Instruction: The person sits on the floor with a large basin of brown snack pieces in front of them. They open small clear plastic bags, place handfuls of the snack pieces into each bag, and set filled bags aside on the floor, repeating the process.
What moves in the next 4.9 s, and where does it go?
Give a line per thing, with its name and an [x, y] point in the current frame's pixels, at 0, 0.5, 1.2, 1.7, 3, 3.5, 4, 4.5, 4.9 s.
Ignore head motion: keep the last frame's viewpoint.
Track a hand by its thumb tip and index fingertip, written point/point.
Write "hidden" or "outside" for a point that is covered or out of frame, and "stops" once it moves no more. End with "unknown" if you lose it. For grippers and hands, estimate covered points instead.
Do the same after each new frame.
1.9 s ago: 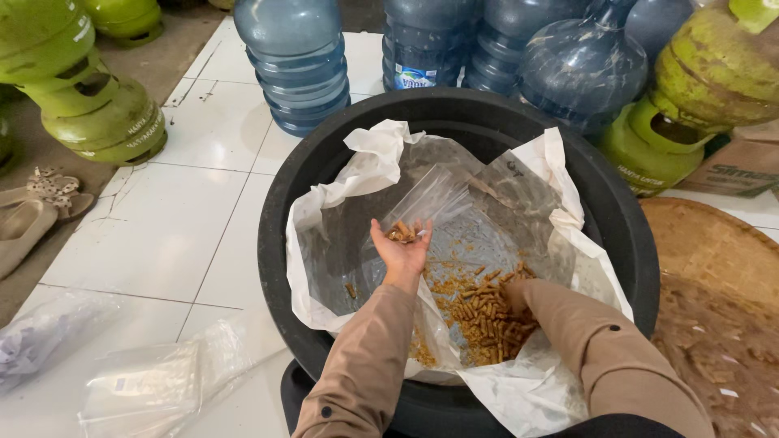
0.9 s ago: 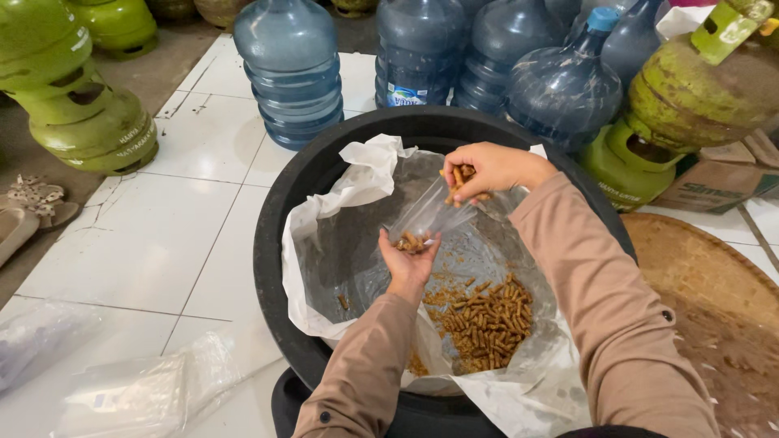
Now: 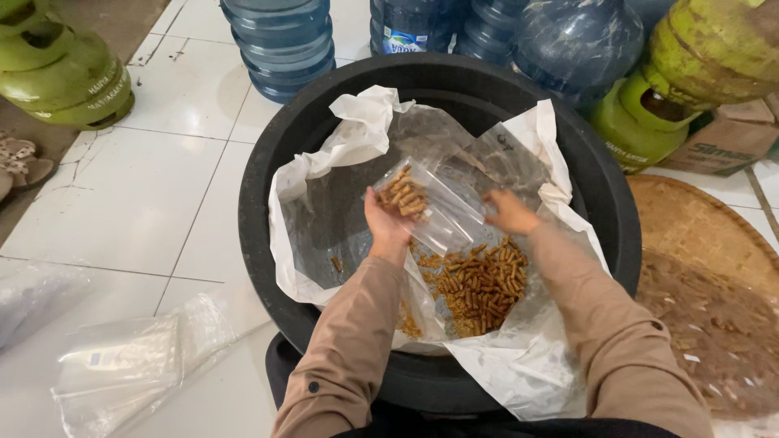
small clear plastic bag: [428, 207] [419, 201] [422, 191] [435, 192] [426, 199] [422, 199] [417, 197] [434, 203] [421, 185]
left hand: [368, 183]/[398, 171] [387, 182]/[397, 182] [368, 205]/[389, 189] [384, 213]/[403, 198] [390, 190]/[403, 185] [388, 193]/[400, 188] [373, 204]/[391, 191] [395, 207]/[413, 197] [364, 187]/[390, 167]
right hand: [477, 217]/[478, 192] [474, 301]/[457, 266] [493, 195]/[490, 185] [492, 186]/[489, 175] [475, 255]/[474, 249] [454, 283]/[449, 274] [466, 205]/[464, 199] [474, 205]/[461, 183] [473, 198]/[464, 186]

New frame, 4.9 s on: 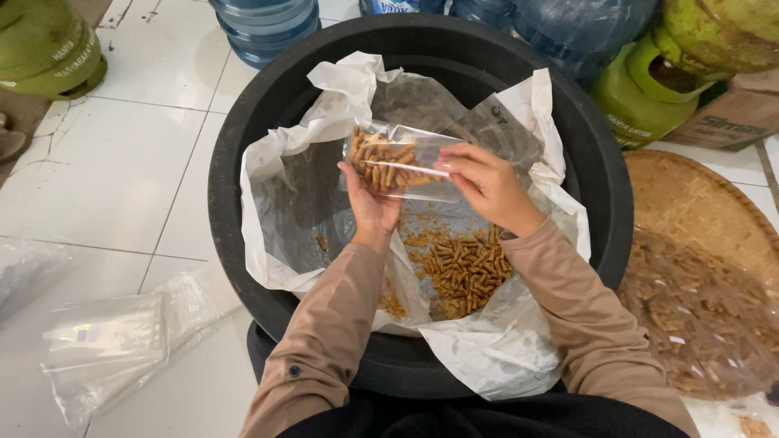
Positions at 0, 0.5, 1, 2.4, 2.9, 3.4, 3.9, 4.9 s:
small clear plastic bag: [399, 163] [412, 175] [382, 171] [407, 175] [413, 179] [399, 167] [407, 178] [400, 168]
left hand: [341, 164]/[370, 143] [373, 176]/[388, 167] [342, 166]/[362, 152] [366, 182]/[386, 171] [371, 184]/[396, 174] [365, 165]/[382, 154] [385, 175]/[403, 166] [362, 160]/[390, 151]
right hand: [452, 179]/[442, 166] [449, 170]/[450, 161] [432, 279]/[431, 244] [467, 163]/[469, 152] [452, 171]/[454, 158] [448, 176]/[445, 171] [442, 192]/[436, 167] [439, 184]/[442, 171]

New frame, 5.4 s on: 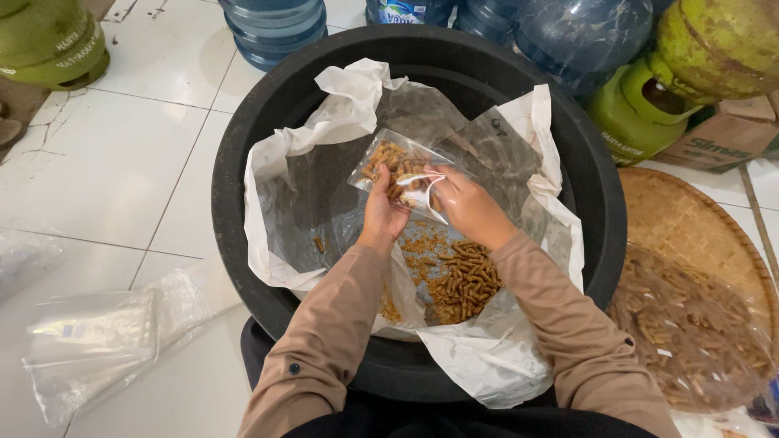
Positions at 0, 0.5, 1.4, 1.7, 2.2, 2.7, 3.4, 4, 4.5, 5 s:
small clear plastic bag: [402, 174] [556, 160] [685, 276] hidden hidden hidden hidden hidden hidden hidden
small clear plastic bag: hidden hidden hidden hidden hidden hidden [101, 328] [92, 159] [483, 106] [475, 165]
left hand: [383, 168]/[400, 164] [444, 208]/[450, 209] [403, 259]/[391, 235] [418, 254]/[409, 231] [275, 215]/[266, 196] [207, 298]/[160, 301] [147, 307]/[140, 306] [108, 201]/[70, 208] [448, 138]/[451, 126] [433, 176]/[386, 125]
right hand: [436, 198]/[428, 179] [558, 214]/[569, 167] [621, 236]/[626, 231] [660, 212]/[671, 204] [468, 231]/[461, 209] [482, 235]/[477, 216] [480, 239]/[476, 218] [467, 234]/[464, 215] [503, 197]/[472, 202] [459, 215]/[465, 213]

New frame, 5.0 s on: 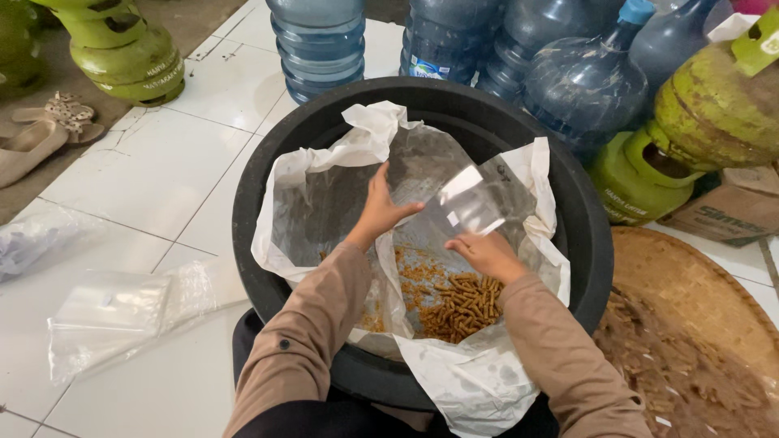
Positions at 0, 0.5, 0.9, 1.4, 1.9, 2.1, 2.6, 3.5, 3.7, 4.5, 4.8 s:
small clear plastic bag: [467, 202] [437, 214] [416, 168] [406, 131] [405, 171] [413, 168] [419, 166] [462, 201] [437, 217] [371, 191] [383, 201]
left hand: [426, 205]/[390, 156] [424, 226]/[424, 225] [375, 167]/[370, 168] [356, 161]/[367, 166] [413, 191]/[393, 182] [431, 203]/[410, 185] [437, 215]/[415, 174] [437, 219]/[436, 191] [414, 201]/[428, 184] [333, 164]/[330, 165] [348, 172]/[352, 175]
right hand: [448, 245]/[456, 247] [441, 276]/[465, 266] [454, 272]/[481, 269] [444, 277]/[468, 275] [437, 237]/[422, 216] [447, 233]/[434, 208] [453, 232]/[441, 202] [445, 227]/[457, 191] [422, 244]/[419, 212] [447, 282]/[441, 256] [466, 359]/[442, 312]

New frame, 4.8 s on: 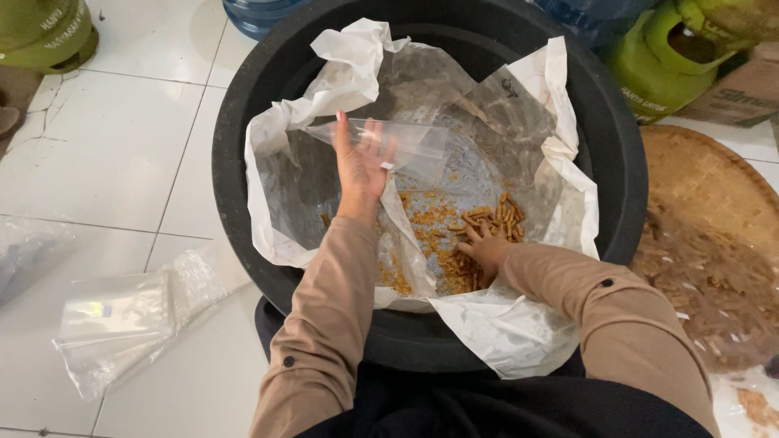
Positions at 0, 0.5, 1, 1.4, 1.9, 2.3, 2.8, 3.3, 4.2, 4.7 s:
small clear plastic bag: [383, 145] [388, 135] [395, 137] [411, 144] [414, 136] [405, 133] [386, 123] [388, 123] [392, 133] [395, 134]
handful of brown snack sticks: hidden hidden hidden [505, 135] [447, 106] [389, 157] [367, 147] stops
left hand: [340, 118]/[339, 118] [335, 128]/[353, 139] [342, 139]/[373, 156] [354, 142]/[390, 150] [349, 147]/[395, 142] [342, 147]/[394, 136] [317, 143]/[366, 125] [326, 142]/[378, 124] [328, 141]/[376, 131] [330, 141]/[380, 131]
right hand: [489, 287]/[457, 246] [483, 263]/[460, 251] [479, 249]/[473, 244] [499, 144]/[499, 134] [434, 128]/[440, 112] [441, 108]/[434, 96] [435, 170]/[436, 162] [394, 194]/[395, 186] [453, 226]/[448, 221] [445, 237]/[439, 227]

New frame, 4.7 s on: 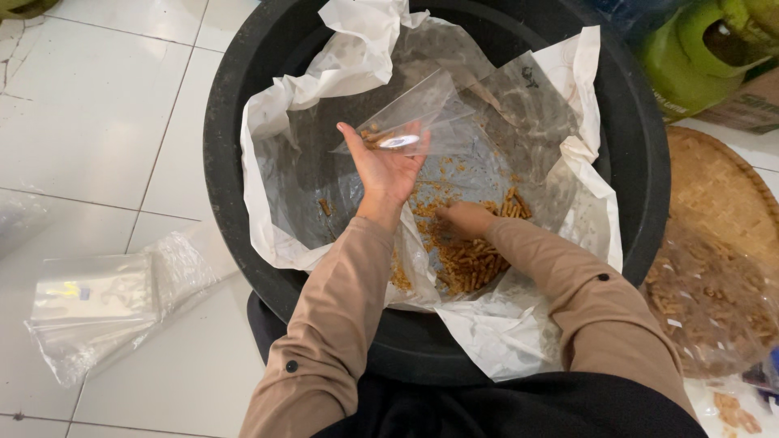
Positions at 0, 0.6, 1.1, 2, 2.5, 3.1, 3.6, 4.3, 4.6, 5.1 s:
small clear plastic bag: [408, 122] [413, 125] [412, 127] [426, 131] [433, 138] [433, 136] [431, 134] [436, 136] [435, 136] [425, 133]
left hand: [336, 126]/[390, 116] [340, 128]/[393, 121] [340, 127]/[394, 120] [357, 128]/[399, 127] [365, 136]/[410, 132] [360, 135]/[409, 137] [359, 132]/[405, 126] [361, 134]/[409, 134] [362, 131]/[407, 129] [355, 134]/[399, 129]
right hand: [447, 230]/[442, 219] [467, 226]/[457, 227] [448, 234]/[439, 230] [507, 104]/[508, 92] [505, 111]/[499, 106] [466, 217]/[467, 195] [489, 239]/[495, 223] [468, 258]/[487, 224] [480, 257]/[465, 232] [514, 140]/[506, 123]

